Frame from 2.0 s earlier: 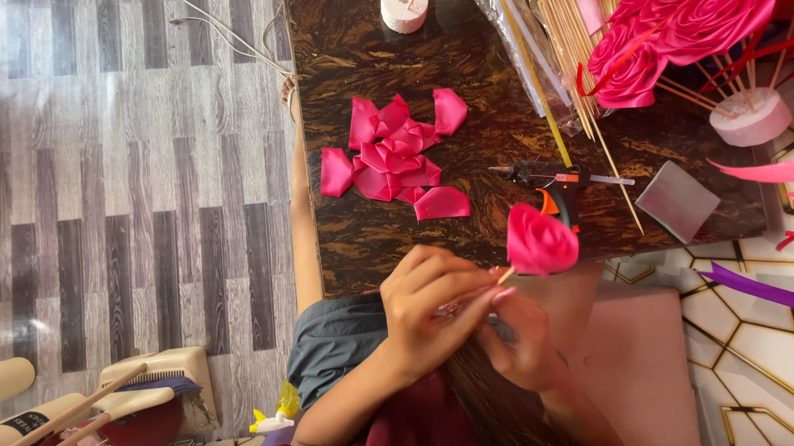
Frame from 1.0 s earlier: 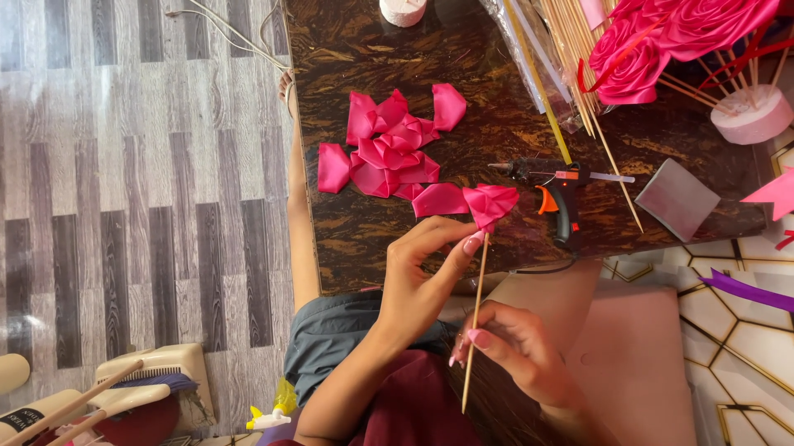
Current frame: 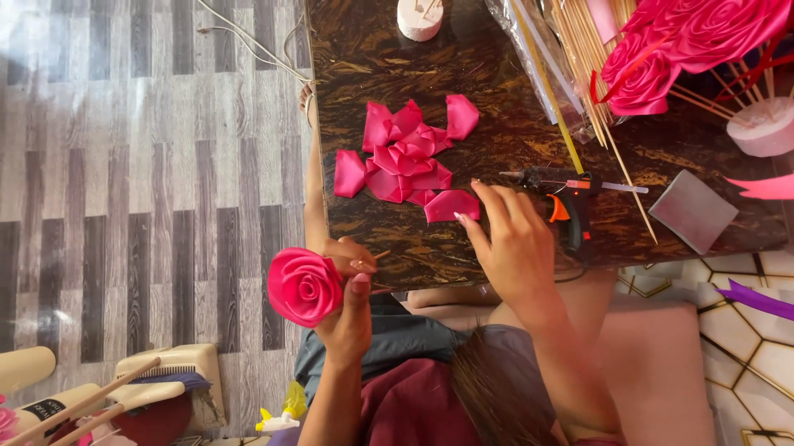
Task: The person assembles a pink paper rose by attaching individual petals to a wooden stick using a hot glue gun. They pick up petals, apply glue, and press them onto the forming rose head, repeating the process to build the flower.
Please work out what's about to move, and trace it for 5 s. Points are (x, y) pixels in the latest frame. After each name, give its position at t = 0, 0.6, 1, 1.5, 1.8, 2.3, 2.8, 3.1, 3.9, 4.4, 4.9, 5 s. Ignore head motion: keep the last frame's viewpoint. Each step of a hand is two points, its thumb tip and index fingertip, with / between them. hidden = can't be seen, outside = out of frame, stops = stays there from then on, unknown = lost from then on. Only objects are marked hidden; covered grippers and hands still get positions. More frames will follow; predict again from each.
pink ribbon rose on wooden stick: (305, 286) (412, 333) (444, 325) (467, 325) (465, 325) (464, 324) (467, 326) (473, 323) (334, 255) (348, 220) (392, 201) (393, 200)
pink ribbon petal: (452, 206) (469, 258) (494, 278) (504, 272) (510, 269) (514, 268) (516, 269) (517, 271) (443, 223) (442, 213) (440, 196) (441, 195)
black and orange hot glue gun: (568, 191) (568, 191) (568, 191) (568, 191) (568, 191) (568, 191) (568, 191) (568, 191) (568, 191) (567, 195) (565, 217) (565, 216)
left hand: (362, 272)/(368, 273) (459, 283)/(451, 258) (469, 280)/(471, 259) (474, 281)/(478, 267) (476, 280)/(480, 265) (478, 280)/(480, 265) (482, 283)/(486, 266) (481, 286)/(489, 268) (426, 244)/(417, 243) (432, 237)/(421, 235) (435, 222)/(413, 218) (435, 221)/(414, 217)
right hand: (463, 216)/(473, 188) (493, 271)/(483, 257) (513, 287)/(509, 267) (490, 369)/(481, 335) (493, 344)/(477, 350) (572, 371)/(535, 364) (505, 323)/(477, 346) (502, 339)/(478, 326) (587, 226)/(603, 227) (557, 217)/(591, 219) (543, 235)/(571, 243) (544, 231)/(576, 247)

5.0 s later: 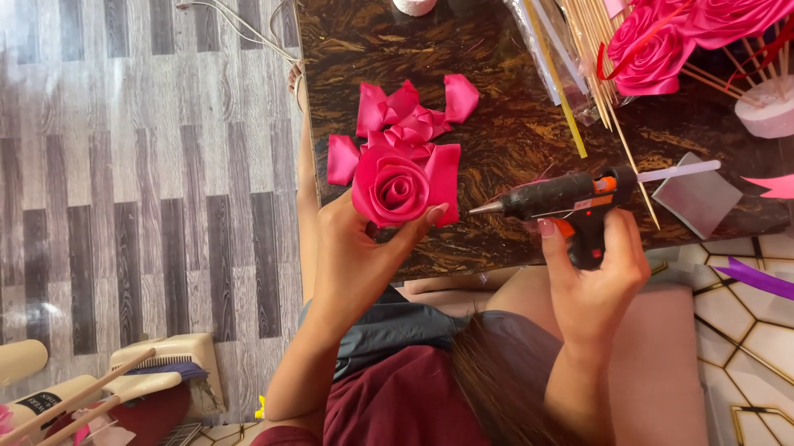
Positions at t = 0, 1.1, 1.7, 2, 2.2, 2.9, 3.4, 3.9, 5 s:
pink ribbon rose on wooden stick: (392, 188) (385, 185) (389, 192) (394, 201) (396, 203) (415, 223) (411, 225) (400, 232) (464, 247)
pink ribbon petal: (443, 182) (438, 178) (447, 185) (452, 192) (456, 197) (468, 211) (468, 211) (469, 219) (537, 320)
black and orange hot glue gun: (573, 203) (564, 217) (576, 210) (584, 207) (591, 205) (621, 196) (627, 197) (587, 181) (545, 180)
left hand: (437, 210)/(414, 206) (434, 208)/(407, 219) (435, 217)/(412, 213) (438, 222)/(415, 213) (440, 226)/(419, 217) (444, 239)/(432, 228) (446, 238)/(427, 236) (446, 246)/(420, 243) (521, 328)/(515, 318)
right hand: (549, 218)/(582, 234) (543, 231)/(568, 246) (553, 227)/(584, 230) (561, 225)/(591, 234) (568, 222)/(598, 226) (589, 214)/(623, 225) (595, 216)/(628, 212) (556, 203)/(588, 205) (532, 302)/(498, 275)

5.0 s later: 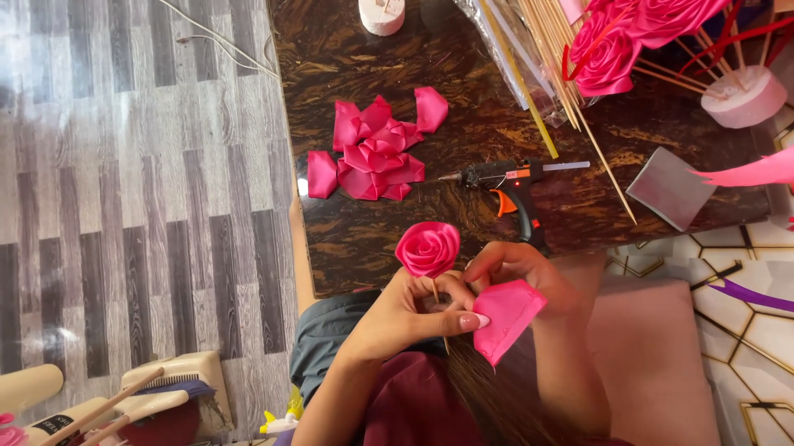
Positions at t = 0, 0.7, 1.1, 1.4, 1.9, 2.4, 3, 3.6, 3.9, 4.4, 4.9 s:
pink ribbon rose on wooden stick: (428, 249) (426, 259) (361, 220) (367, 227) (392, 243) (419, 261) (427, 272) (430, 282) (436, 284) (443, 303) (441, 314)
pink ribbon petal: (506, 317) (505, 329) (485, 262) (480, 263) (448, 289) (453, 293) (465, 289) (472, 290) (483, 288) (493, 288) (485, 276)
left hand: (484, 324)/(480, 314) (467, 322)/(473, 316) (385, 245)/(421, 224) (383, 251)/(425, 248) (398, 276)/(436, 262) (421, 323)/(432, 270) (429, 316)/(436, 270) (417, 301)/(420, 297) (422, 300)/(428, 297) (451, 269)/(443, 281) (444, 277)/(452, 264)
right hand: (505, 300)/(474, 276) (491, 313)/(489, 314) (509, 266)/(507, 257) (495, 289)/(505, 273) (473, 305)/(469, 294) (477, 303)/(470, 299) (479, 302)/(475, 296) (484, 306)/(479, 299) (493, 314)/(494, 299) (494, 321)/(515, 299) (511, 317)/(523, 257)

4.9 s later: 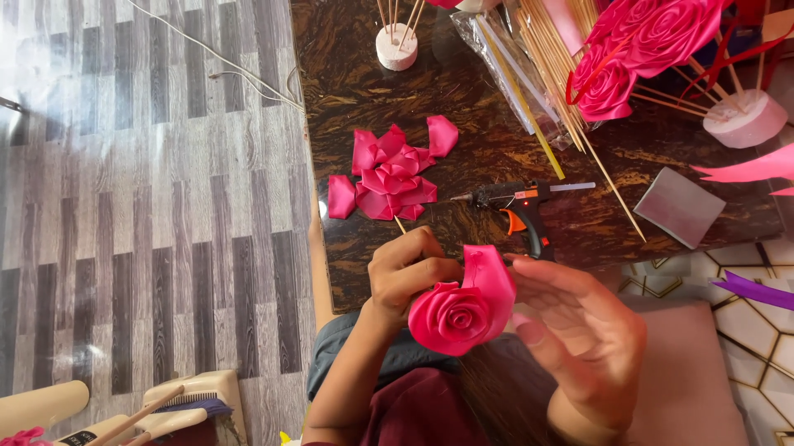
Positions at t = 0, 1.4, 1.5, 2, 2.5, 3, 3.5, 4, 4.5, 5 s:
pink ribbon rose on wooden stick: (452, 318) (483, 319) (483, 319) (483, 319) (484, 320) (487, 321) (488, 329) (478, 333) (498, 350) (510, 353)
left hand: (454, 282)/(462, 273) (450, 318)/(479, 275) (450, 318)/(479, 275) (450, 316)/(484, 274) (448, 316)/(479, 278) (449, 316)/(474, 281) (454, 321)/(486, 283) (438, 318)/(481, 315) (462, 322)/(456, 333) (476, 323)/(468, 340)
right hand: (518, 323)/(529, 267) (522, 303)/(522, 279) (520, 302)/(523, 281) (526, 309)/(522, 288) (530, 310)/(514, 291) (505, 310)/(500, 277) (515, 321)/(555, 260) (528, 327)/(524, 314) (583, 350)/(533, 352) (570, 349)/(535, 356)

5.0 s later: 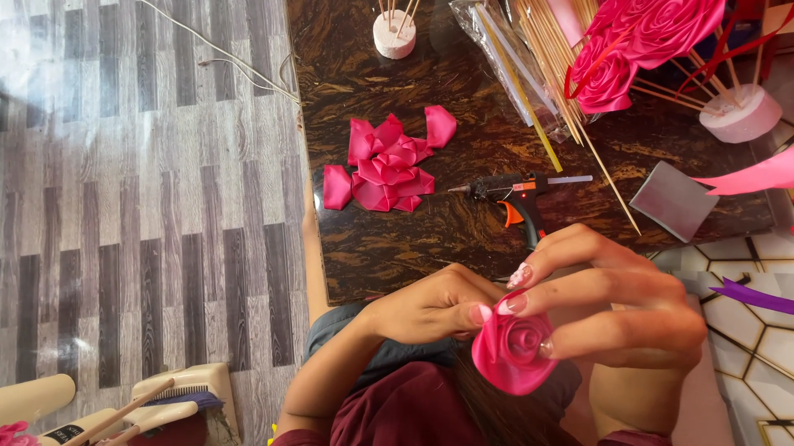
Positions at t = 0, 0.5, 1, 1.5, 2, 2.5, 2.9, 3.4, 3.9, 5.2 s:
pink ribbon rose on wooden stick: (514, 347) (531, 364) (529, 349) (536, 349) (528, 356) (539, 367) (532, 361) (531, 356) (520, 364) (521, 349)
left hand: (480, 317)/(469, 334) (500, 332)/(504, 349) (494, 321)/(489, 336) (495, 330)/(499, 338) (488, 354)/(522, 343) (497, 361)/(534, 357) (490, 365)/(531, 347) (492, 359)/(530, 343) (491, 362)/(516, 347) (491, 341)/(515, 326)
right hand: (578, 343)/(539, 349) (595, 362)/(558, 360) (564, 367)/(568, 345) (580, 370)/(573, 343) (587, 369)/(561, 352) (604, 393)/(572, 359) (590, 384)/(563, 355) (595, 382)/(565, 355) (590, 392)/(558, 365) (598, 383)/(560, 351)

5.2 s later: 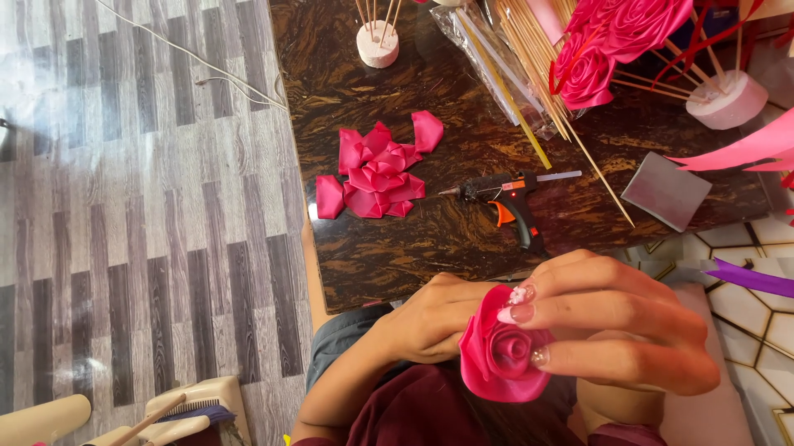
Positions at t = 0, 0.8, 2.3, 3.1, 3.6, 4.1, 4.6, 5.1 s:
pink ribbon rose on wooden stick: (505, 346) (504, 345) (499, 348) (497, 353) (504, 351) (490, 365) (501, 368) (505, 361)
left hand: (476, 339)/(503, 323) (467, 342)/(500, 324) (462, 341)/(468, 342) (461, 343)/(465, 345) (469, 340)/(469, 346) (462, 354)/(458, 354) (468, 355)/(466, 359) (472, 348)/(474, 356)
right hand: (576, 375)/(540, 345) (571, 372)/(555, 350) (579, 357)/(548, 354) (576, 367)/(533, 356) (577, 373)/(543, 345) (602, 395)/(536, 372) (579, 404)/(551, 372) (580, 392)/(537, 361)

